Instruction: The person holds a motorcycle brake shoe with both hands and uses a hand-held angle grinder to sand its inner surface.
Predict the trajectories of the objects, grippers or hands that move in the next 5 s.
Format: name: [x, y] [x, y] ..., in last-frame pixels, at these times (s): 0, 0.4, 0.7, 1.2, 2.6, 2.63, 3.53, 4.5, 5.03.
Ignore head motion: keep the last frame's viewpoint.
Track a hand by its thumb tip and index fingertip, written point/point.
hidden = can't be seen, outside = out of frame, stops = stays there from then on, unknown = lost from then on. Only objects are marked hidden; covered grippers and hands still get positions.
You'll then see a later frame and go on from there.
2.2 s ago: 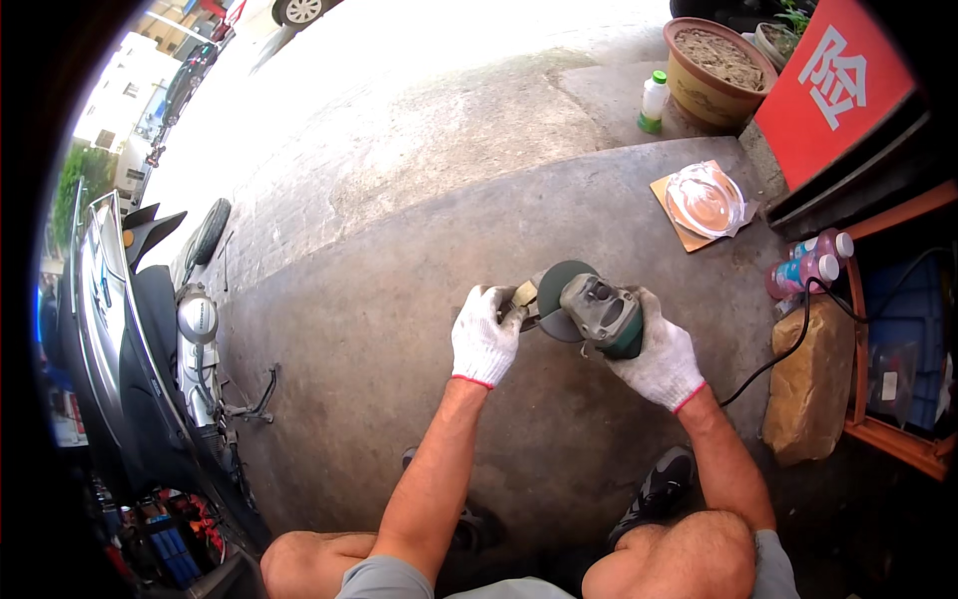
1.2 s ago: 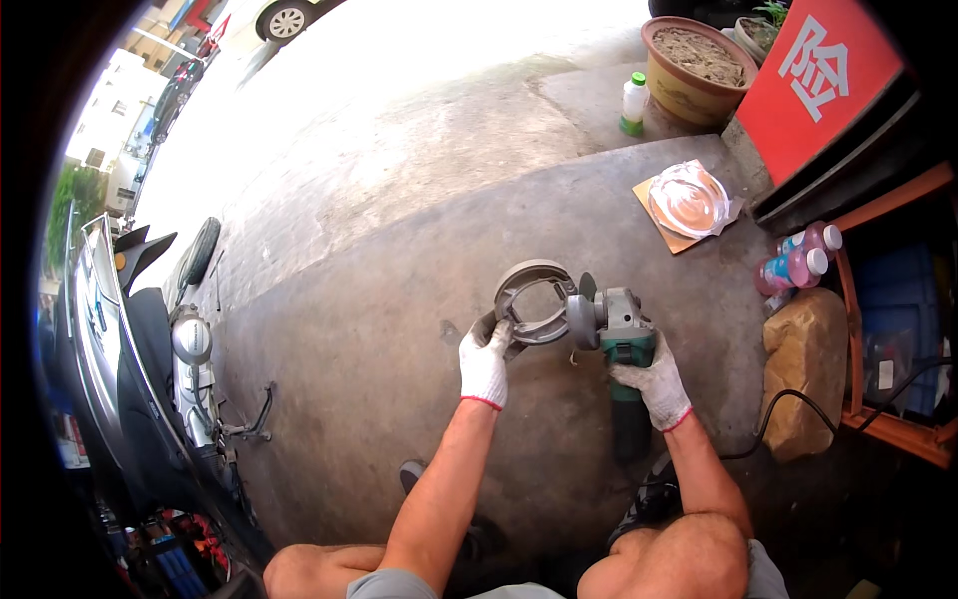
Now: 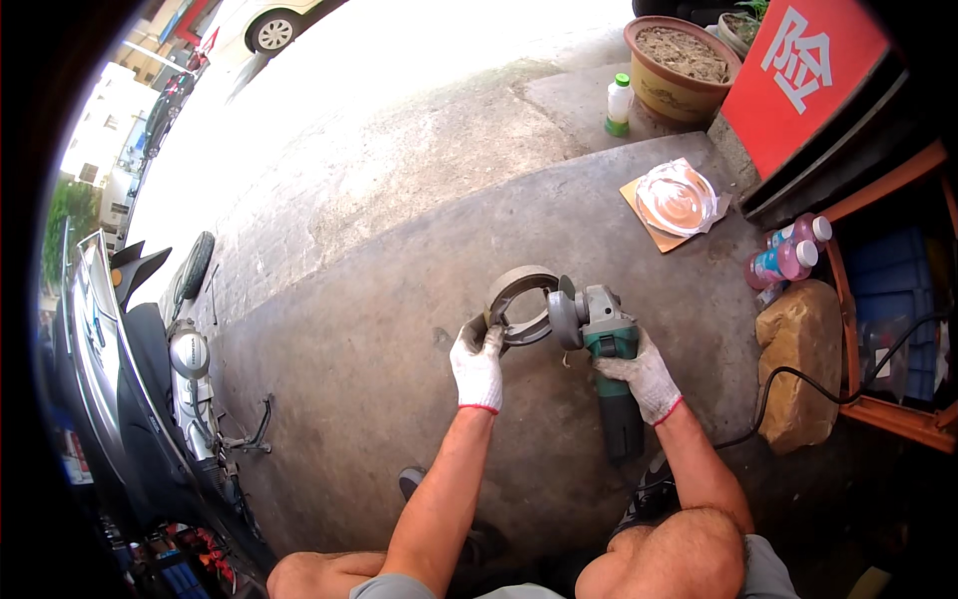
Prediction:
green angle grinder: [611, 343] [606, 341] [605, 337] [601, 328] [611, 348] [611, 348] [606, 338] [587, 325] [622, 350]
right hand: [597, 364]/[611, 322] [596, 362]/[604, 323] [593, 360]/[607, 312] [586, 362]/[618, 308] [591, 367]/[616, 329] [592, 367]/[616, 329] [583, 361]/[614, 318] [586, 359]/[614, 300] [604, 376]/[628, 334]

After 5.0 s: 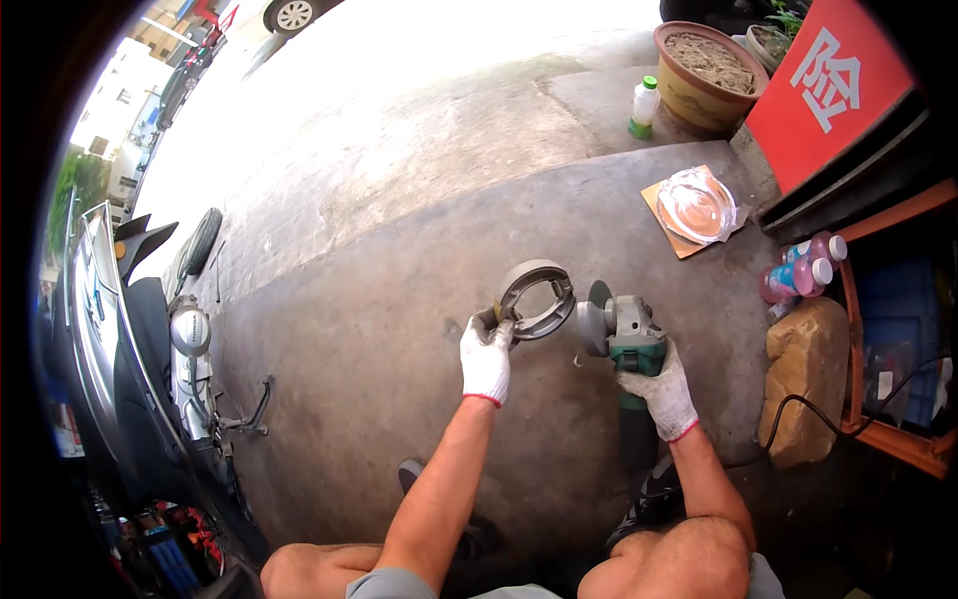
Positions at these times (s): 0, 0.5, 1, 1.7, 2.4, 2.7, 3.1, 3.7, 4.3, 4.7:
green angle grinder: [636, 353] [630, 349] [629, 347] [613, 330] [654, 348] [663, 359] [659, 362] [639, 372] [638, 365] [638, 360]
ring-shaped metal brake shoe: [534, 299] [544, 307] [546, 308] [533, 313] [505, 314] [521, 327] [530, 338] [556, 324] stops
left hand: [508, 321]/[502, 310] [517, 328]/[514, 316] [518, 328]/[515, 315] [523, 327]/[514, 311] [518, 347]/[511, 333] [505, 326]/[489, 305] [510, 335]/[502, 324] [526, 329]/[524, 325] [532, 330]/[529, 322] [534, 328]/[531, 320]
right hand: [617, 378]/[643, 337] [610, 372]/[636, 329] [611, 372]/[636, 326] [603, 364]/[640, 311] [637, 376]/[669, 330] [644, 383]/[675, 340] [640, 386]/[672, 342] [621, 393]/[647, 358] [620, 388]/[647, 347] [619, 382]/[647, 343]

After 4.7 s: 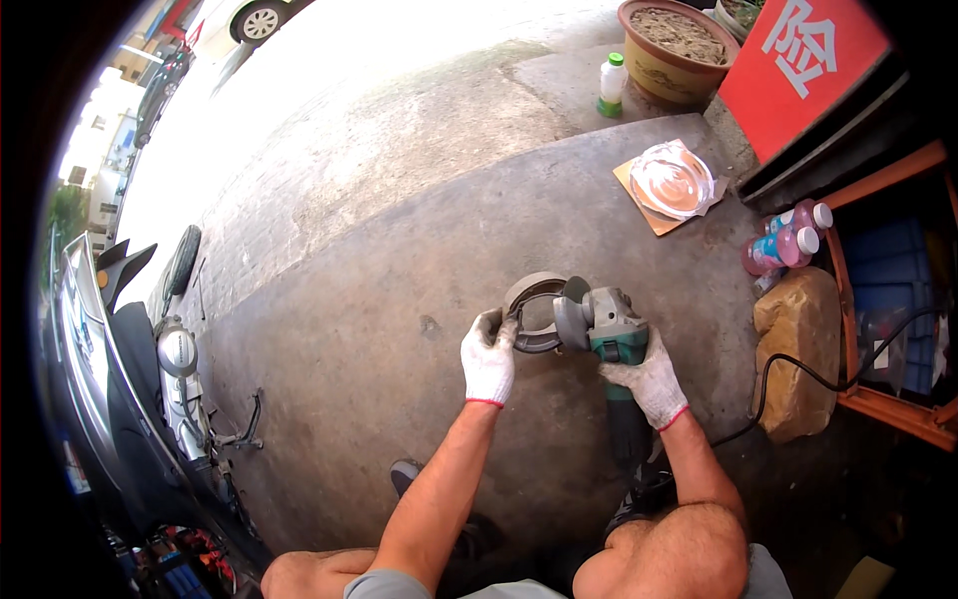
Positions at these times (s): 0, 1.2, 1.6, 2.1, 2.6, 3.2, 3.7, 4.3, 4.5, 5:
green angle grinder: [620, 344] [602, 325] [631, 339] [626, 354] [623, 352] [618, 342] [608, 327] [595, 321] [623, 323] [646, 349]
ring-shaped metal brake shoe: [537, 311] [521, 319] [536, 313] [536, 308] [536, 309] [534, 309] [530, 314] [518, 319] [523, 306] [504, 325]
left hand: [511, 319]/[507, 311] [516, 320]/[510, 308] [511, 315]/[503, 303] [499, 313]/[500, 306] [504, 315]/[502, 308] [505, 314]/[501, 303] [509, 315]/[502, 302] [512, 316]/[504, 301] [500, 318]/[493, 301] [471, 353]/[470, 332]
right hand: [601, 368]/[628, 326] [601, 364]/[629, 302] [612, 373]/[645, 322] [608, 377]/[635, 338] [604, 376]/[631, 333] [601, 372]/[631, 323] [599, 368]/[633, 311] [599, 362]/[625, 298] [614, 364]/[647, 303] [628, 377]/[659, 329]

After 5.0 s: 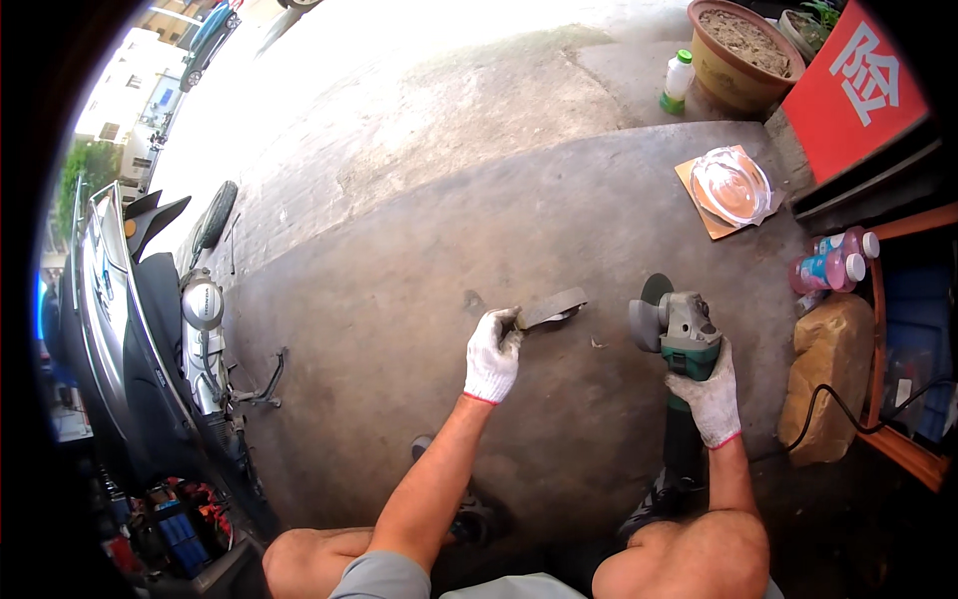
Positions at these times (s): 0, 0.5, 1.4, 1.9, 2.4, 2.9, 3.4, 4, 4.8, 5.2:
green angle grinder: [689, 352] [681, 356] [644, 351] [642, 347] [643, 340] [638, 331] [627, 329] [676, 343] [700, 348] [693, 358]
ring-shaped metal brake shoe: [549, 310] [544, 315] [549, 312] [554, 312] [557, 311] [554, 312] [547, 316] [553, 299] [572, 324] [564, 322]
left hand: [512, 335]/[513, 313] [506, 341]/[509, 319] [521, 329]/[519, 320] [527, 328]/[523, 318] [528, 326]/[524, 313] [534, 322]/[526, 307] [537, 319]/[530, 306] [516, 323]/[513, 303] [559, 312]/[542, 282] [544, 317]/[531, 314]
right hand: [668, 378]/[703, 334] [662, 381]/[699, 337] [627, 384]/[665, 334] [625, 378]/[659, 329] [627, 375]/[658, 323] [629, 371]/[664, 313] [628, 368]/[656, 306] [660, 374]/[694, 324] [680, 373]/[712, 331] [669, 383]/[707, 345]

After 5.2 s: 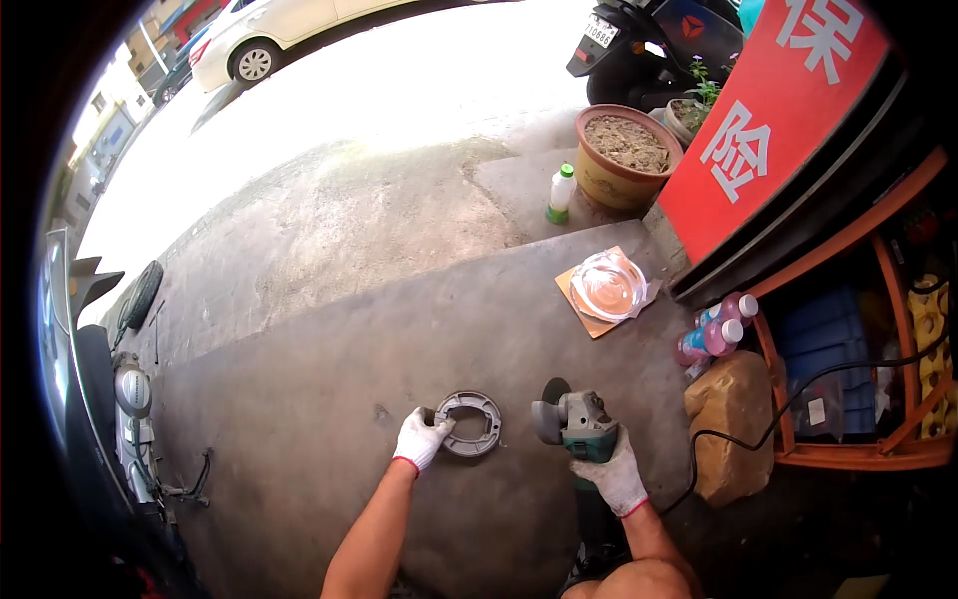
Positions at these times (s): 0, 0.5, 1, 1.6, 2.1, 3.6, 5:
green angle grinder: [588, 440] [591, 437] [575, 444] [573, 443] [571, 439] [561, 423] [568, 436]
ring-shaped metal brake shoe: [469, 424] [487, 420] [488, 409] [492, 409] [494, 410] [484, 413] [489, 407]
left hand: [449, 421]/[438, 419] [457, 425]/[457, 424] [460, 422]/[457, 416] stops
right hand: [570, 465]/[600, 427] [571, 461]/[604, 420] [559, 471]/[588, 428] [557, 467]/[584, 426] [557, 464]/[581, 423] [556, 460]/[583, 408] [553, 461]/[578, 422]

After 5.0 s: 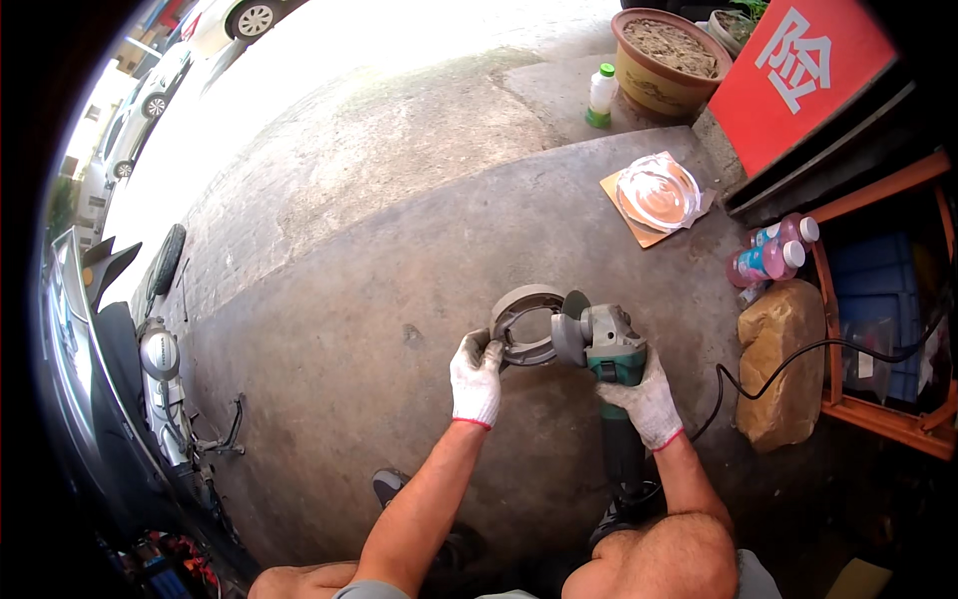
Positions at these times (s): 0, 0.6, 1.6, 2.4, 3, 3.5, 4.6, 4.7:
green angle grinder: [615, 359] [606, 347] [618, 345] [626, 373] [606, 370] [597, 364] [582, 350] [576, 350]
ring-shaped metal brake shoe: [528, 325] [526, 330] [517, 321] [497, 343] stops
left hand: [497, 341]/[493, 332] [499, 340]/[493, 330] [486, 339]/[478, 326] [462, 373]/[460, 351] [474, 360]/[469, 350] [481, 359]/[478, 350] [482, 351]/[473, 336] [482, 351]/[473, 335]
right hand: [598, 388]/[626, 344] [593, 384]/[626, 331] [607, 384]/[640, 328] [611, 402]/[641, 356] [590, 402]/[621, 354] [582, 400]/[616, 346] [582, 391]/[611, 327] [580, 390]/[606, 327]

